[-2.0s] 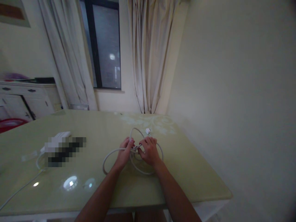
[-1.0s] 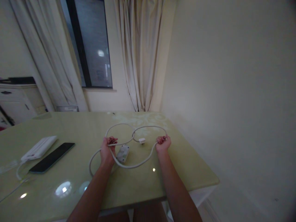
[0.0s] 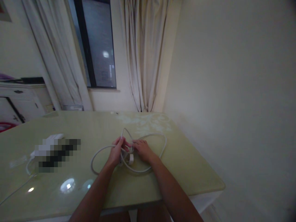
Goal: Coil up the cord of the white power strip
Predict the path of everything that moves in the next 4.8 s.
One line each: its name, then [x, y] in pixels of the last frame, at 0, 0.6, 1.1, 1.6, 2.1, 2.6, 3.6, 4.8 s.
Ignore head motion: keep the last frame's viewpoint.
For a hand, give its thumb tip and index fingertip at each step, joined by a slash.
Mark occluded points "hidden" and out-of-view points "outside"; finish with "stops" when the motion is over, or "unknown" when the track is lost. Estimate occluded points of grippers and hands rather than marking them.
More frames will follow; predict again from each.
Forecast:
white power strip with cord: [126, 153] [123, 155] [121, 158] [108, 171] [106, 123] [139, 138] [158, 117] [162, 122]
left hand: [125, 137]/[126, 141] [124, 137]/[124, 139] [127, 152]/[122, 149] [103, 170]/[109, 157] [109, 123]/[98, 116] [136, 131]/[133, 131] [137, 152]/[140, 146] [139, 139]/[141, 140]
right hand: [135, 147]/[129, 145] [149, 133]/[149, 134] [159, 131]/[155, 134] [160, 131]/[155, 135] [148, 132]/[147, 139] [144, 138]/[139, 136] [162, 120]/[162, 118] [164, 126]/[166, 125]

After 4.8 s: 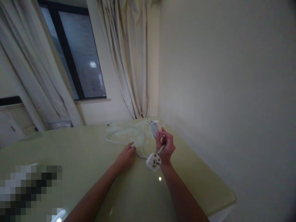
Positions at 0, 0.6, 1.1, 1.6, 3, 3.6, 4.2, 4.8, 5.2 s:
white power strip with cord: [155, 129] [152, 132] [130, 145] [94, 136] [147, 149] [148, 158] [166, 169] [163, 152] [147, 134]
left hand: [133, 152]/[136, 151] [133, 152]/[133, 150] [144, 161]/[146, 157] [108, 150]/[111, 149] [129, 161]/[129, 157] [132, 163]/[132, 161] [120, 162]/[125, 158] [105, 156]/[108, 148] [125, 159]/[126, 156]
right hand: [157, 134]/[159, 133] [157, 133]/[158, 134] [135, 147]/[137, 146] [165, 134]/[161, 138] [129, 156]/[123, 154] [129, 158]/[126, 152] [147, 148]/[145, 140] [146, 146]/[144, 148] [144, 146]/[140, 151]

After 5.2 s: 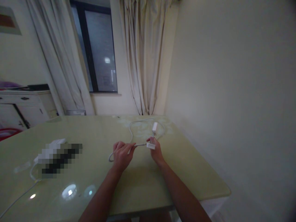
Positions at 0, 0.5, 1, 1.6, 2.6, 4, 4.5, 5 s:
white power strip with cord: [155, 128] [133, 140] [136, 137] [131, 138] [140, 158] [147, 165] [148, 172] [127, 155]
left hand: [135, 146]/[135, 144] [146, 154]/[146, 155] [142, 150]/[139, 152] [142, 152]/[140, 143] [142, 153]/[146, 142] [145, 158]/[148, 149] [145, 155]/[149, 147] [129, 143]/[130, 143]
right hand: [151, 138]/[147, 142] [141, 144]/[139, 149] [142, 149]/[138, 145] [143, 145]/[137, 150] [143, 143]/[140, 154] [138, 153]/[138, 153] [140, 149]/[138, 154] [137, 151]/[137, 147]

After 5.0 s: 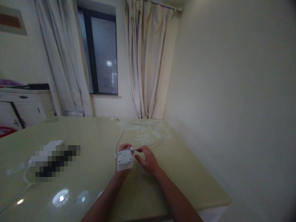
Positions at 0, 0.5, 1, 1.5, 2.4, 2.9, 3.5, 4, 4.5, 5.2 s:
white power strip with cord: [125, 160] [112, 144] [114, 142] [91, 145] [123, 147] [134, 151] [125, 150] [124, 164] [119, 155] [125, 172]
left hand: [128, 147]/[128, 147] [125, 144]/[130, 148] [126, 143]/[131, 147] [107, 140]/[111, 145] [132, 149]/[132, 159] [122, 144]/[119, 155] [133, 154]/[133, 150] [122, 143]/[121, 153] [107, 140]/[110, 147] [129, 146]/[131, 148]
right hand: [136, 156]/[136, 151] [136, 153]/[138, 145] [138, 152]/[136, 156] [152, 146]/[149, 144] [151, 143]/[148, 140] [162, 140]/[161, 140] [154, 140]/[151, 141] [152, 141]/[157, 136] [144, 148]/[146, 153] [134, 157]/[136, 161]

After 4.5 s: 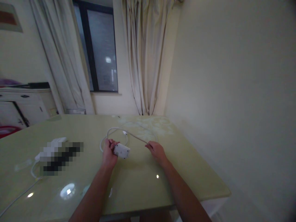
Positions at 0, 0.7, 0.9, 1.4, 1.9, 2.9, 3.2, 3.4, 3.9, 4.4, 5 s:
white power strip with cord: [122, 150] [128, 167] [133, 162] [134, 161] [122, 139] [115, 133] [119, 132] [121, 133] [117, 134] [108, 137] [116, 134]
left hand: [109, 137]/[112, 143] [131, 142]/[133, 144] [134, 145]/[132, 143] [139, 152]/[139, 143] [134, 144]/[137, 146] [119, 140]/[119, 146] [121, 140]/[120, 147] [123, 140]/[121, 147] [123, 140]/[126, 140] [117, 139]/[121, 136] [118, 140]/[118, 144]
right hand: [146, 144]/[148, 149] [136, 153]/[139, 156] [139, 148]/[140, 153] [140, 146]/[141, 154] [134, 156]/[133, 154] [131, 163]/[137, 159] [132, 162]/[134, 156] [132, 162]/[134, 156] [134, 160]/[131, 157] [139, 150]/[134, 146] [137, 153]/[133, 151]

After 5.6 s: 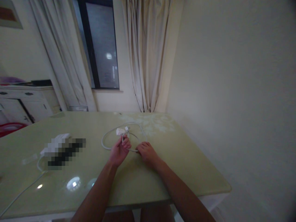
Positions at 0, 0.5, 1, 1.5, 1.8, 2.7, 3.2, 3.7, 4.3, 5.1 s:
white power strip with cord: [121, 131] [118, 138] [115, 143] [115, 142] [117, 142] [135, 162] [144, 161] [144, 162] [147, 163] [145, 161]
left hand: [124, 136]/[125, 138] [128, 137]/[131, 136] [130, 139]/[131, 144] [129, 142]/[127, 149] [128, 142]/[127, 147] [124, 136]/[127, 145] [135, 142]/[137, 149] [135, 142]/[136, 144] [140, 144]/[140, 152] [138, 144]/[135, 140]
right hand: [136, 153]/[136, 152] [141, 144]/[142, 149] [142, 143]/[145, 149] [146, 145]/[146, 149] [144, 148]/[146, 154] [132, 161]/[134, 157] [143, 147]/[146, 155] [150, 138]/[151, 150] [145, 145]/[147, 154] [148, 139]/[144, 140]

